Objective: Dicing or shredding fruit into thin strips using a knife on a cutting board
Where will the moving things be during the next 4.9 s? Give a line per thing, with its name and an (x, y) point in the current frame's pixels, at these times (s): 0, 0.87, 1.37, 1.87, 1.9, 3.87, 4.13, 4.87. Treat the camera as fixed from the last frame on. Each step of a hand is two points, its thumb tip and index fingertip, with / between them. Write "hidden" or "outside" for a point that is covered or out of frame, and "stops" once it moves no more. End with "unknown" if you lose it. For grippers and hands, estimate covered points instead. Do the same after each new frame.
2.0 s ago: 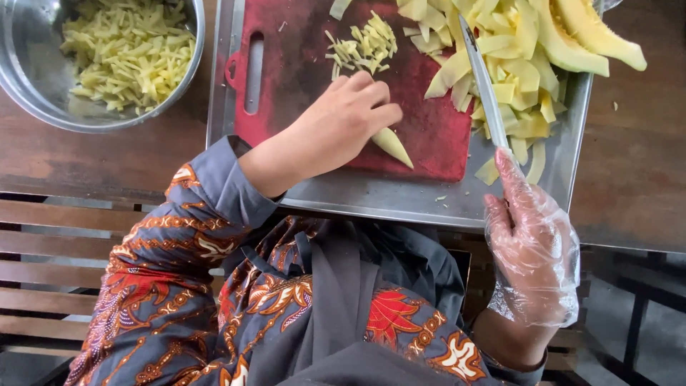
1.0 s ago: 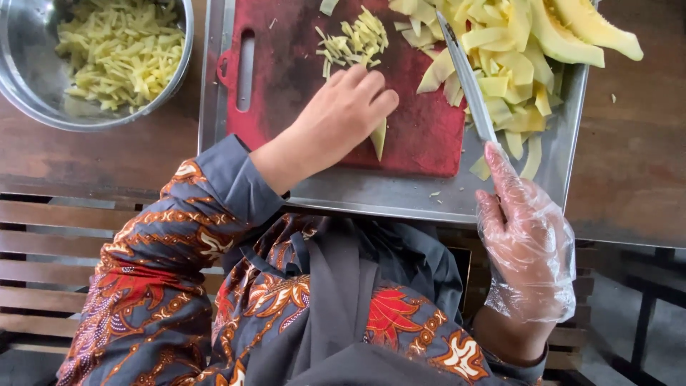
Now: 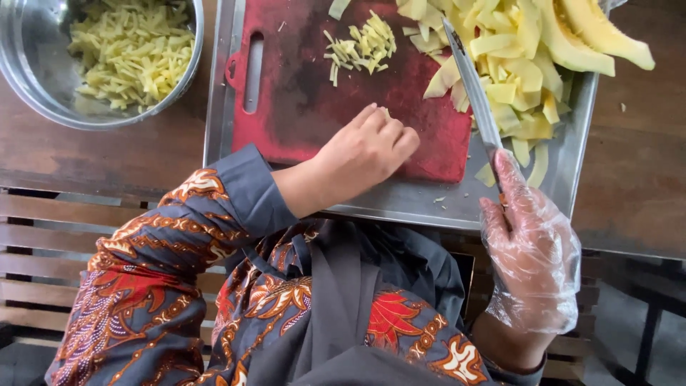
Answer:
knife with wooden handle: (482, 114) (475, 117) (389, 152) (389, 131) (390, 122) (351, 108) (348, 114) (364, 108)
stack of thin papaya slices: (386, 127) (373, 110) (263, 60) (272, 70) (273, 72) (310, 82) (310, 85) (319, 64)
left hand: (392, 131)/(401, 136) (370, 102)/(376, 112) (253, 66)/(261, 62) (261, 76)/(264, 82) (263, 76)/(266, 85) (293, 109)/(303, 112) (290, 115)/(302, 117) (296, 80)/(308, 85)
right hand: (489, 200)/(502, 154) (484, 199)/(498, 153) (432, 208)/(417, 159) (447, 147)/(421, 129) (451, 146)/(427, 119) (407, 134)/(357, 112) (384, 131)/(365, 105) (419, 156)/(370, 111)

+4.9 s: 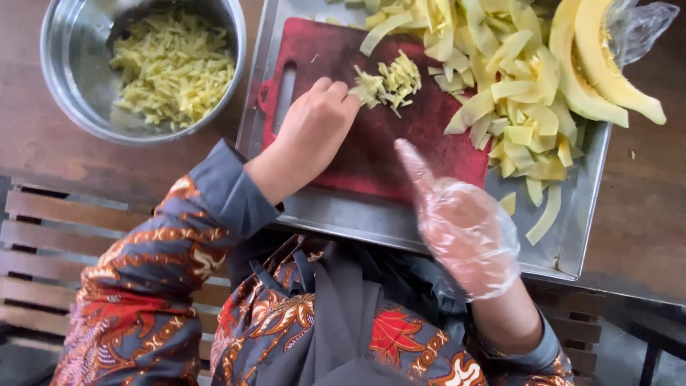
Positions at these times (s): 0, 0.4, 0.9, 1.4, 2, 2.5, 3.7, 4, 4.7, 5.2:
knife with wooden handle: (399, 148) (386, 136) (381, 127) (376, 120) (375, 116) (376, 124) (368, 130) (358, 118) stops
left hand: (328, 111)/(339, 117) (331, 108)/(345, 113) (325, 111)/(339, 118) (325, 111)/(341, 116) (323, 111)/(341, 111) (325, 99)/(332, 112) (325, 97)/(324, 115) (329, 99)/(331, 108) (331, 98)/(329, 113) (323, 101)/(323, 116)
right hand: (450, 198)/(402, 150) (403, 159)/(422, 181) (420, 170)/(427, 163) (422, 160)/(384, 131) (421, 158)/(385, 131) (407, 157)/(398, 151) (405, 172)/(374, 141) (403, 168)/(364, 126) (401, 168)/(362, 125) (390, 156)/(363, 127)

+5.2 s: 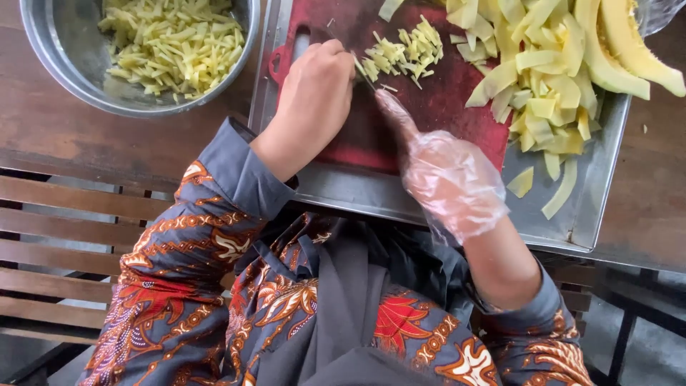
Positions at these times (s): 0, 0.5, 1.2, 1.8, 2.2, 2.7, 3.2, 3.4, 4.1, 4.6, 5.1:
knife with wooden handle: (377, 92) (382, 99) (374, 92) (372, 102) (368, 104) (375, 106) (375, 103) (376, 107) (434, 126) (532, 121) (513, 97)
stack of thin papaya slices: (354, 68) (355, 73) (349, 73) (350, 71) (345, 72) (338, 78) (339, 82) (345, 76) hidden hidden hidden
left hand: (335, 74)/(336, 90) (338, 73)/(335, 91) (332, 78)/(330, 89) (334, 75)/(333, 87) (327, 77)/(325, 91) (321, 75)/(321, 88) (329, 75)/(330, 78) (335, 74)/(335, 75) (415, 176)/(438, 88) (402, 111)/(382, 42) (346, 85)/(351, 61)
right hand: (415, 131)/(387, 100) (442, 160)/(402, 128) (428, 140)/(383, 101) (421, 149)/(382, 108) (418, 142)/(377, 113) (428, 157)/(385, 115) (420, 152)/(385, 112) (428, 149)/(390, 113) (463, 169)/(468, 102) (534, 178)/(597, 107) (550, 106)/(551, 79)

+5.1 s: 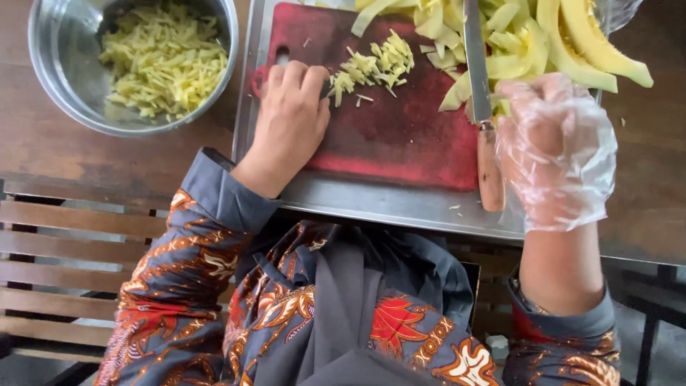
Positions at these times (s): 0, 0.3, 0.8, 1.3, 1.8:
small pile of shredded papaya: (375, 68) (375, 68) (351, 74) (350, 79) (348, 85)
left hand: (320, 99)/(322, 77) (313, 116)/(322, 77) (295, 96)/(323, 73) (320, 89)/(321, 70) (295, 85)/(306, 63)
right hand: (513, 107)/(511, 82) (425, 94)/(441, 42) (331, 115)/(350, 33) (325, 91)/(312, 75) (323, 102)/(345, 43)

